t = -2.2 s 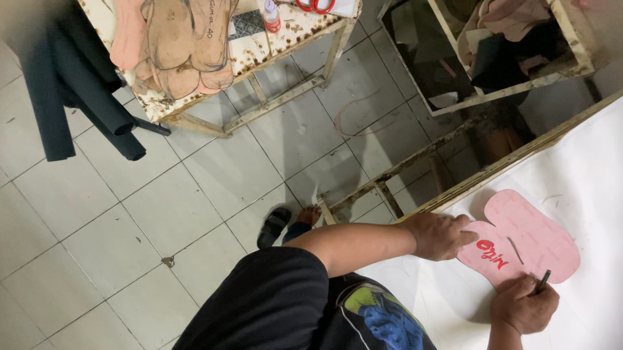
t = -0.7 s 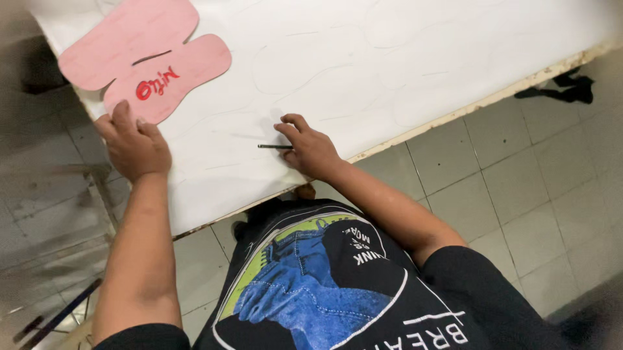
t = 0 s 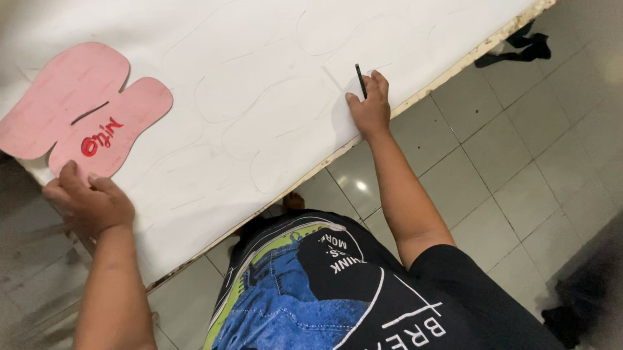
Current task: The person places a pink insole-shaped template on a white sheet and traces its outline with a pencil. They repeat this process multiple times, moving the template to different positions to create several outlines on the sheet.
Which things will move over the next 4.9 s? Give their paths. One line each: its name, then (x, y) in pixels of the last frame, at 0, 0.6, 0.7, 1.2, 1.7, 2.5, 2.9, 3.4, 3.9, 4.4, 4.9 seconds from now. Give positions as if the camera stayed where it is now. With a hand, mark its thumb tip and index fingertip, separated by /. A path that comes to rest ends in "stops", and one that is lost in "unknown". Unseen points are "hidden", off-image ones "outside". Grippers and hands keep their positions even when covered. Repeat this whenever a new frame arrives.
pink double-insole template with red lettering: (88, 113) (93, 107) (92, 105) (96, 106) (94, 109) (95, 109) (101, 111) (137, 88) outside outside outside
dark pencil: (362, 83) (363, 80) (362, 80) (358, 79) (360, 80) (359, 82) (361, 80) (223, 74) outside outside outside
left hand: (92, 188)/(75, 171) (104, 171)/(74, 160) (107, 172)/(75, 161) (109, 172)/(77, 160) (106, 174)/(71, 165) (108, 175)/(74, 166) (108, 178)/(78, 170) (127, 154)/(111, 143) (86, 111)/(60, 92) (76, 43)/(51, 16) (192, 87)/(189, 60)
right hand: (350, 95)/(366, 76) (354, 91)/(367, 74) (355, 91)/(368, 74) (356, 85)/(369, 73) (357, 84)/(371, 73) (356, 87)/(369, 76) (355, 87)/(365, 78) (216, 81)/(219, 76) (205, 11)/(208, 10) outside outside

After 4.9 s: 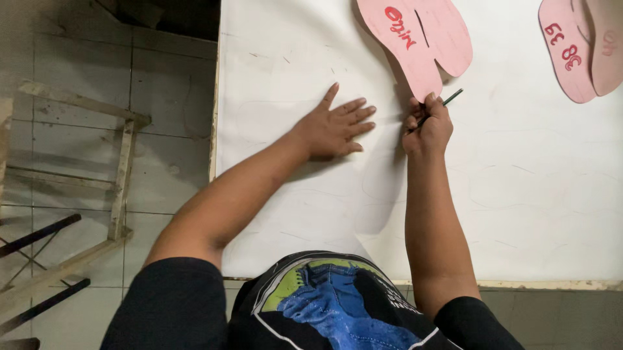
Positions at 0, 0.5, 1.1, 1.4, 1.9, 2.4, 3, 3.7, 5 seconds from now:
pink double-insole template with red lettering: (420, 29) (376, 31) (317, 49) (316, 49) (315, 51) (313, 52) (315, 53) (322, 50) (316, 46)
dark pencil: (439, 106) (426, 90) (393, 76) (391, 78) (389, 81) (386, 81) (363, 46) (284, 78) outside
left hand: (355, 150)/(366, 126) (196, 32)/(182, 4) (252, 85)/(248, 67) (254, 85)/(248, 69) (251, 87)/(247, 72) (250, 89)/(246, 73) (339, 113)/(328, 95) (358, 117)/(356, 97) (336, 102)/(331, 90)
right hand: (433, 94)/(430, 96) (404, 94)/(407, 90) (372, 91)/(377, 80) (367, 95)/(377, 81) (365, 97)/(376, 82) (364, 96)/(374, 83) (351, 62)/(355, 65) (278, 92)/(288, 89) outside

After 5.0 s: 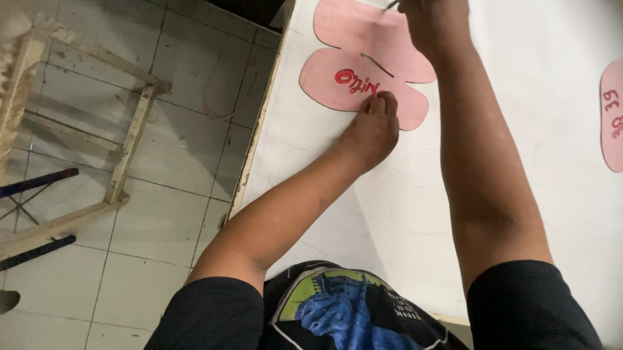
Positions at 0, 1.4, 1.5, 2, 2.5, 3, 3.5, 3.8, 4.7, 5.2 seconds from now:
pink double-insole template with red lettering: (373, 64) (365, 66) (366, 65) (368, 61) (368, 63) (359, 63) (466, 115) (462, 102) (467, 107) (466, 109)
dark pencil: (392, 5) (374, 111) (372, 113) (398, 52) (411, 65) (430, 99) (534, 143) (526, 135) (525, 142) (525, 144)
left hand: (379, 123)/(377, 110) (375, 73)/(378, 90) (372, 79)/(378, 90) (367, 109)/(373, 105) (365, 108)/(372, 103) (359, 106)/(366, 90) (346, 90)/(349, 68) (398, 126)/(401, 96) (404, 129)/(408, 107) (402, 129)/(402, 103)
right hand: (420, 2)/(419, 7) (361, 115)/(363, 113) (364, 109)/(366, 108) (383, 50)/(380, 50) (399, 62)/(402, 69) (405, 105)/(405, 110) (509, 148)/(515, 150) (503, 139)/(508, 136) (497, 146)/(510, 140) (496, 148)/(510, 144)

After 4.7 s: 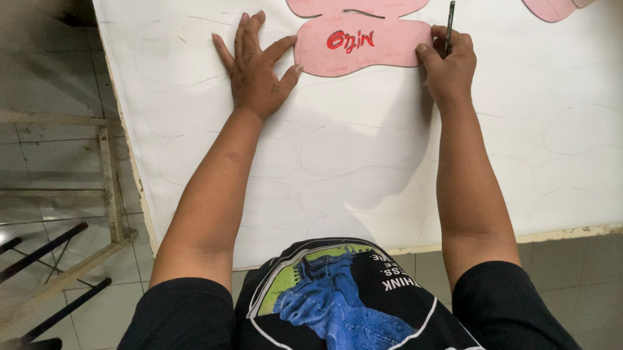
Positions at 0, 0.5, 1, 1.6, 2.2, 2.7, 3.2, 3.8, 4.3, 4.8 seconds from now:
pink double-insole template with red lettering: (362, 17) (362, 19) (362, 19) (360, 22) (359, 19) (365, 17) (371, 16) (373, 14) (375, 16) (371, 19)
dark pencil: (450, 29) (450, 31) (446, 34) (441, 35) (429, 32) (325, 50) (312, 9) outside outside (456, 18)
left hand: (302, 69)/(295, 44) (301, 70)/(288, 42) (299, 69)/(293, 48) (299, 70)/(292, 49) (345, 74)/(347, 71) (380, 84)/(374, 53) (373, 75)/(372, 57) (366, 76)/(378, 51) (371, 76)/(374, 69) (366, 79)/(367, 74)
right hand: (421, 46)/(434, 33) (421, 50)/(435, 38) (419, 51)/(433, 39) (417, 52)/(429, 39) (414, 47)/(425, 35) (312, 63)/(326, 65) (302, 17)/(311, 18) outside outside (441, 17)/(436, 19)

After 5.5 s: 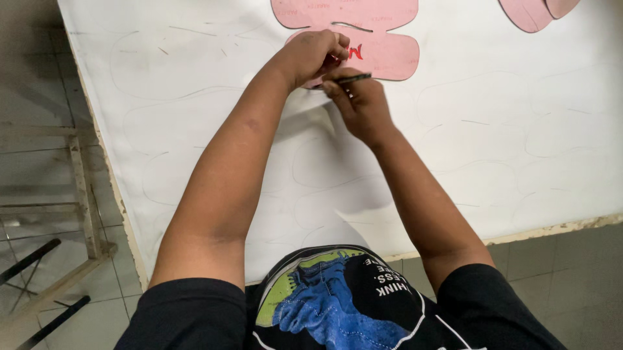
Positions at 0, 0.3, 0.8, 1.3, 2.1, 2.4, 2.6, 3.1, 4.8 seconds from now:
pink double-insole template with red lettering: (349, 26) (350, 26) (349, 26) (349, 30) (47, 86) (62, 68) (63, 67) (67, 74) hidden
dark pencil: (342, 82) (400, 43) (380, 17) (435, 54) (271, 39) outside (256, 5) (248, 66) (274, 218)
left hand: (338, 49)/(348, 53) (338, 58)/(347, 56) (335, 72)/(343, 64) (308, 62)/(295, 39) (119, 123)/(89, 129) (138, 121)/(124, 132) (141, 124)/(127, 133) (142, 123)/(129, 134) (146, 118)/(137, 118)
right hand: (327, 84)/(328, 82) (378, 37)/(377, 41) (369, 13)/(369, 15) (425, 56)/(415, 58) (251, 31)/(248, 32) outside/(224, 5) outside/(221, 12) (229, 59)/(225, 58) (256, 216)/(256, 212)

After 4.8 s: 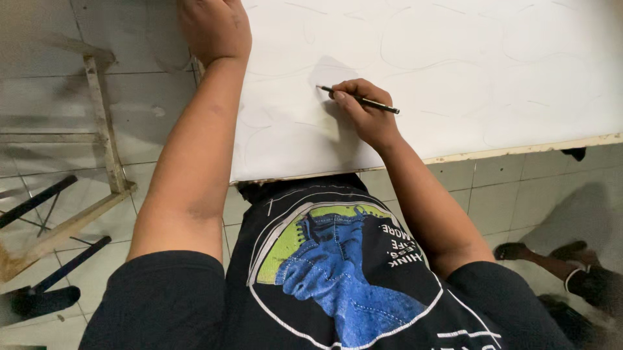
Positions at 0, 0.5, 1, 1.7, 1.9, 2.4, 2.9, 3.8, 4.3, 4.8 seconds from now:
dark pencil: (359, 99) (358, 140) (381, 157) (437, 168) (448, 148) (446, 123) (456, 70) (480, 12) outside outside
right hand: (340, 96)/(338, 95) (338, 139)/(335, 136) (364, 152)/(359, 149) (427, 156)/(421, 151) (436, 137)/(432, 129) (434, 114)/(427, 109) (449, 60)/(440, 53) outside outside outside

